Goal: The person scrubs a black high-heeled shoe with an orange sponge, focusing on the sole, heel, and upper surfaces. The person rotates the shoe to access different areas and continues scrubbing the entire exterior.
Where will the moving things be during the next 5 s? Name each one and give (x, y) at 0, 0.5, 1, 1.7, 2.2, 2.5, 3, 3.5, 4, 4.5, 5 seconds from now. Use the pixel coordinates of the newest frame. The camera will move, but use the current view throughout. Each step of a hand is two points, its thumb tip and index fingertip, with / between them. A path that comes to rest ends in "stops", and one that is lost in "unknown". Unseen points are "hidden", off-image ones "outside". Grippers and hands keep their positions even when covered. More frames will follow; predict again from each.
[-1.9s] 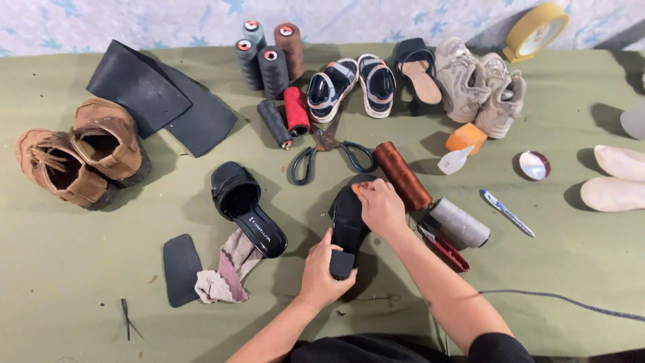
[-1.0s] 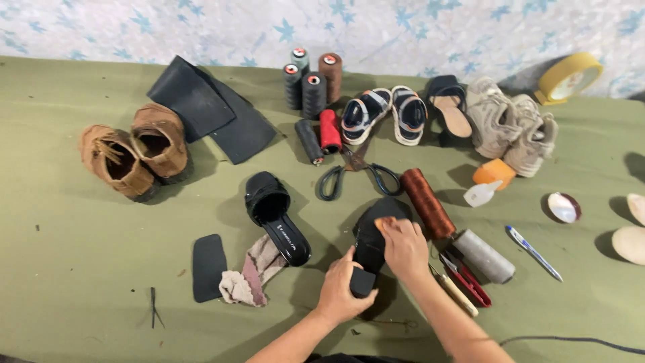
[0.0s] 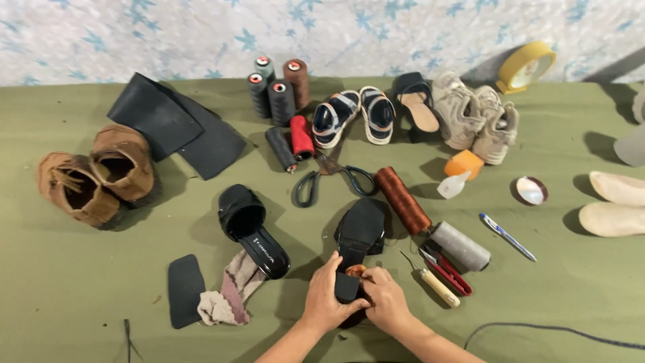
black high-heeled sandal: (356, 245) (356, 244) (356, 244) (358, 248) (348, 241) (336, 241) (336, 241) (339, 245) stops
small orange sponge: (356, 271) (359, 260) (358, 253) (360, 281) (352, 263) (357, 253) (344, 281) (344, 302) stops
left hand: (367, 303)/(339, 257) (368, 308)/(338, 256) (368, 306)/(337, 254) (369, 308)/(340, 258) (346, 282)/(333, 269) (322, 269)/(320, 262) (321, 268)/(317, 257) (331, 270)/(322, 259) (335, 271)/(324, 260) stops
right hand: (359, 296)/(360, 286) (366, 275)/(363, 268) (363, 271)/(358, 256) (363, 299)/(360, 293) (360, 275)/(352, 261) (366, 265)/(358, 249) (344, 293)/(339, 285) (337, 315)/(338, 293) (340, 310)/(339, 295) stops

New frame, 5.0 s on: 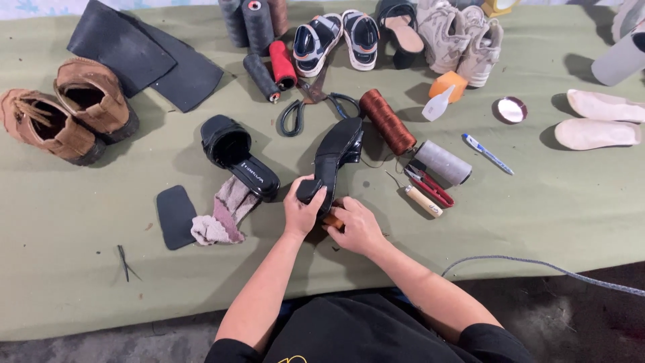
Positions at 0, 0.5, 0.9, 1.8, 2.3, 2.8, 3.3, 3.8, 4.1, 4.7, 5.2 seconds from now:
small orange sponge: (333, 219) (343, 189) (351, 163) (324, 137) (319, 143) (318, 159) (334, 143) (338, 141) (328, 161) (339, 187) (336, 184)
left hand: (326, 189)/(314, 178) (325, 192)/(313, 182) (335, 200)/(316, 186) (337, 206)/(320, 188) stops
right hand: (330, 227)/(330, 213) (333, 223)/(334, 221) (358, 165)/(356, 158) (325, 143)/(324, 144) (325, 148)/(324, 151) (323, 164)/(321, 166) (337, 151)/(335, 150) (339, 150)/(336, 150) (332, 164)/(328, 165) (345, 195)/(337, 196) (346, 194)/(339, 192)

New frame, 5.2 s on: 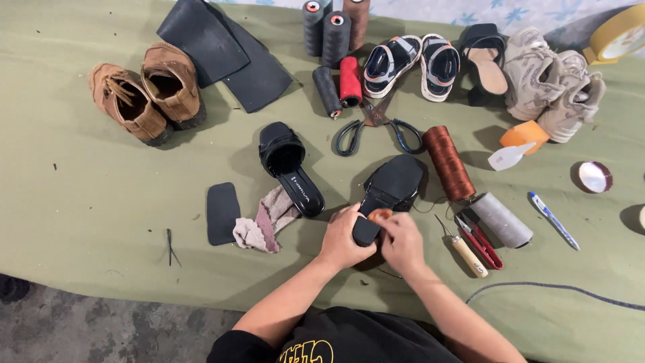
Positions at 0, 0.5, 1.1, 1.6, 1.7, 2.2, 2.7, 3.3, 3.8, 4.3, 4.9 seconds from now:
small orange sponge: (379, 216) (383, 205) (395, 190) (378, 226) (382, 229) (395, 201) (399, 198) (404, 181) (379, 220) (390, 199) (394, 206)
right hand: (386, 228)/(381, 224) (387, 216)/(382, 210) (397, 199)/(394, 191) (387, 240)/(384, 246) (387, 243)/(386, 249) (397, 218)/(394, 210) (406, 202)/(404, 192) (400, 190)/(407, 177) (383, 225)/(370, 221) (393, 211)/(386, 200) (397, 218)/(390, 208)

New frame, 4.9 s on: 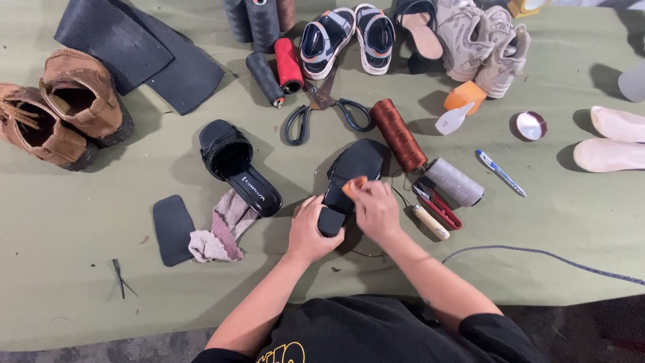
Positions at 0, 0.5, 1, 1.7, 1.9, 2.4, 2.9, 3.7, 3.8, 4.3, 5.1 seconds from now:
small orange sponge: (354, 186) (358, 180) (362, 180) (355, 168) (345, 191) (351, 166) (345, 206) (347, 221) (351, 207) (341, 223) (332, 199)
left hand: (342, 231)/(328, 210) (344, 230)/(327, 210) (344, 230)/(328, 210) (344, 231)/(327, 211) (346, 231)/(327, 211) (342, 228)/(324, 211) (342, 234)/(327, 209) (343, 231)/(327, 211) (343, 231)/(325, 210) (330, 233)/(313, 203) (315, 227)/(310, 194)
right hand: (358, 196)/(350, 187) (362, 192)/(355, 184) (364, 192)/(360, 180) (359, 175)/(355, 166) (354, 198)/(347, 194) (353, 175)/(346, 170) (351, 219)/(351, 226) (353, 227)/(349, 226) (358, 214)/(353, 210) (349, 227)/(342, 218) (340, 204)/(329, 202)

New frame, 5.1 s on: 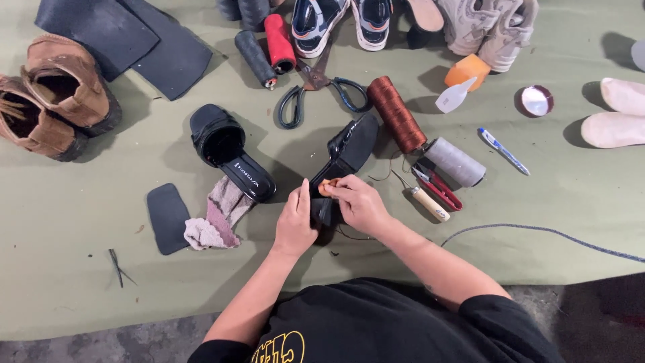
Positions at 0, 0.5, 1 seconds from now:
small orange sponge: (326, 187) (326, 185) (336, 154)
right hand: (335, 192)/(324, 190) (337, 193)/(328, 187) (343, 166)/(336, 155)

